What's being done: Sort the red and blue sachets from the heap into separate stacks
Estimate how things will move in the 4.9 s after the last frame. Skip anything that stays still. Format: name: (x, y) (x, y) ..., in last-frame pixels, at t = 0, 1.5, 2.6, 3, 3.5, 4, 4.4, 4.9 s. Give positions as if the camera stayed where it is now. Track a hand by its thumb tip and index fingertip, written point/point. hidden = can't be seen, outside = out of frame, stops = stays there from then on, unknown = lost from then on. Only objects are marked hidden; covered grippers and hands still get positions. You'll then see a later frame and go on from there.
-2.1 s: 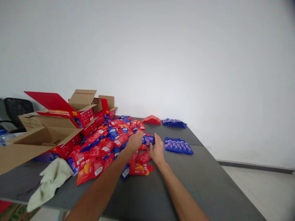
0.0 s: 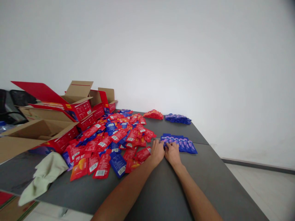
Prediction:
blue sachet: (118, 164) (120, 161) (152, 141) (159, 142) (178, 141) (182, 143) stops
left hand: (162, 146)/(164, 142) (119, 150)/(121, 152) (157, 143)/(153, 134) (159, 145)/(158, 141) (175, 146)/(177, 148) (182, 148)/(180, 141) (180, 151)/(177, 142) (157, 145)/(157, 139)
right hand: (167, 147)/(165, 145) (125, 163)/(126, 164) (160, 153)/(157, 154) (159, 153)/(164, 145) (178, 152)/(183, 146) (189, 148)/(193, 148) (187, 149)/(193, 148) (163, 145)/(164, 142)

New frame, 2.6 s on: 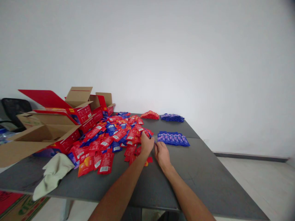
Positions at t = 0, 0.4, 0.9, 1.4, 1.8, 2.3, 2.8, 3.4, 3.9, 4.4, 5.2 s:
blue sachet: (149, 136) (155, 137) (171, 136) (175, 138) (175, 138) (175, 138) (175, 138) (175, 138) (175, 138) hidden hidden
blue sachet: hidden hidden hidden hidden hidden hidden hidden hidden (137, 137) (156, 137) (175, 135)
left hand: (153, 138)/(150, 131) (155, 139)/(154, 137) (169, 139)/(171, 141) (175, 142)/(174, 136) (174, 144)/(172, 137) (154, 140)/(153, 135) (123, 141)/(124, 137) (121, 135)/(123, 131) (132, 130)/(136, 129) (155, 143)/(154, 136) (175, 140)/(175, 137)
right hand: (157, 146)/(154, 147) (156, 146)/(160, 139) (172, 144)/(176, 140) (182, 140)/(185, 141) (180, 142)/(185, 141) (159, 140)/(160, 138) (141, 142)/(140, 141) (137, 143)/(135, 140) (139, 142)/(138, 145) (160, 139)/(160, 138) (181, 142)/(178, 136)

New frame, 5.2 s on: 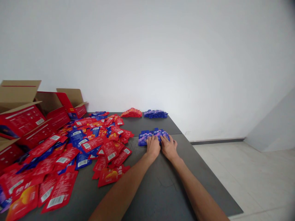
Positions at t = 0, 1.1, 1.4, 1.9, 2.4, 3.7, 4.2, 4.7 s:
blue sachet: hidden hidden hidden hidden hidden (102, 140) (124, 144) (140, 139)
left hand: (157, 141)/(157, 136) (142, 144)/(142, 140) (124, 146)/(125, 142) (90, 154)/(88, 143) (83, 149)/(84, 141) (99, 138)/(101, 140) (128, 151)/(125, 146) (139, 149)/(140, 143)
right hand: (163, 142)/(160, 136) (147, 143)/(145, 140) (128, 147)/(126, 144) (107, 152)/(108, 144) (105, 152)/(104, 146) (107, 148)/(106, 147) (129, 144)/(129, 146) (144, 143)/(145, 141)

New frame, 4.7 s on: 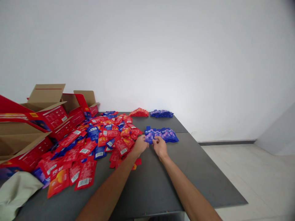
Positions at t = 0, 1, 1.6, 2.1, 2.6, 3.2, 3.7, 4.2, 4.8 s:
blue sachet: (149, 136) (162, 133) stops
blue sachet: (110, 144) (110, 144) (110, 144) (110, 144) (110, 144) (107, 142) (105, 139) (127, 139) (138, 138)
left hand: (149, 144)/(150, 139) (163, 140)/(160, 135) (163, 141)/(158, 134) (153, 140)/(152, 135) (122, 144)/(122, 138) (110, 144)/(108, 141) (103, 139)/(103, 138) (125, 144)/(127, 147) (135, 142)/(135, 144)
right hand: (153, 139)/(153, 138) (166, 139)/(165, 134) (165, 141)/(166, 134) (156, 139)/(156, 134) (130, 143)/(130, 138) (122, 148)/(125, 142) (122, 149)/(125, 143) (129, 137)/(126, 145) (141, 139)/(141, 144)

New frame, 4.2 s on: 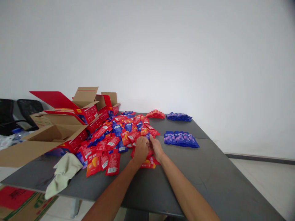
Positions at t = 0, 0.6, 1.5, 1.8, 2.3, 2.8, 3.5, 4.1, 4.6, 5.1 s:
blue sachet: (148, 138) (158, 139) (175, 136) (175, 137) (175, 137) (175, 137) (175, 137) (175, 137) (175, 137) hidden
blue sachet: hidden hidden hidden hidden hidden (139, 125) (141, 130) (146, 134) (156, 131) (171, 134)
left hand: (147, 142)/(149, 145) (155, 141)/(155, 144) (175, 143)/(173, 139) (174, 143)/(173, 138) (166, 140)/(164, 136) (144, 135)/(146, 131) (133, 132)/(135, 130) (142, 131)/(144, 135) unknown
right hand: (150, 136)/(147, 143) (161, 140)/(161, 144) (179, 142)/(179, 136) (178, 143)/(179, 138) (170, 140)/(168, 136) (150, 137)/(149, 135) (141, 134)/(144, 131) (145, 133)/(148, 134) (160, 138)/(159, 133) (175, 140)/(173, 136)

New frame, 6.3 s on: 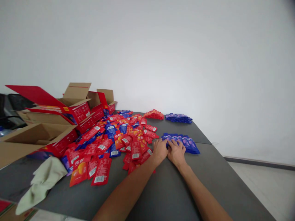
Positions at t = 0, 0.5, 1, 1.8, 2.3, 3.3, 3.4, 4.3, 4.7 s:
blue sachet: (111, 130) (111, 130) (111, 130) (115, 130) (119, 130) (152, 141) (157, 144) (153, 151) (153, 151)
left hand: (167, 147)/(167, 141) (137, 141)/(138, 138) (114, 134)/(117, 130) (113, 129)/(115, 129) (114, 131)/(115, 129) (152, 137)/(151, 138) (157, 141)/(155, 139) (157, 144)/(157, 143) (159, 145)/(156, 143)
right hand: (170, 147)/(167, 141) (143, 143)/(141, 139) (117, 145)/(116, 139) (121, 144)/(120, 142) (125, 145)/(125, 141) (160, 147)/(159, 150) (164, 147)/(163, 149) (166, 151)/(165, 151) (166, 151)/(165, 153)

